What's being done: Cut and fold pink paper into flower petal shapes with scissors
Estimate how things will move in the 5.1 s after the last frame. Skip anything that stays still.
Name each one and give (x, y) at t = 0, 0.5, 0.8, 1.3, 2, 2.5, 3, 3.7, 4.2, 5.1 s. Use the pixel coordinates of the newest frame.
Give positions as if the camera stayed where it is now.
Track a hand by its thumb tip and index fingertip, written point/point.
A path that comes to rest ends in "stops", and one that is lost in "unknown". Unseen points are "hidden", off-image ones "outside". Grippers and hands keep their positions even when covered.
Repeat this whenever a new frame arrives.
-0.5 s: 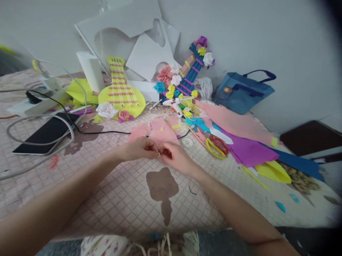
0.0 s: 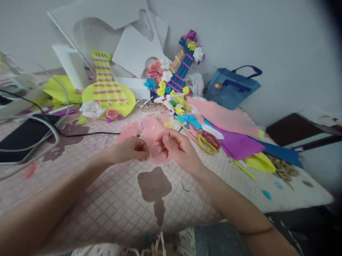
small yellow paper flower bud: (150, 154) (151, 151) (152, 155) (155, 160) (153, 153) (150, 139) (154, 142) (155, 144) stops
left hand: (150, 158)/(149, 159) (152, 154)/(149, 156) (153, 157)/(150, 159) (154, 159)/(152, 160) (154, 153)/(150, 155) (152, 140)/(149, 143) (153, 142)/(151, 144) (154, 147)/(154, 147) (155, 149)/(154, 149) (155, 150)/(154, 151)

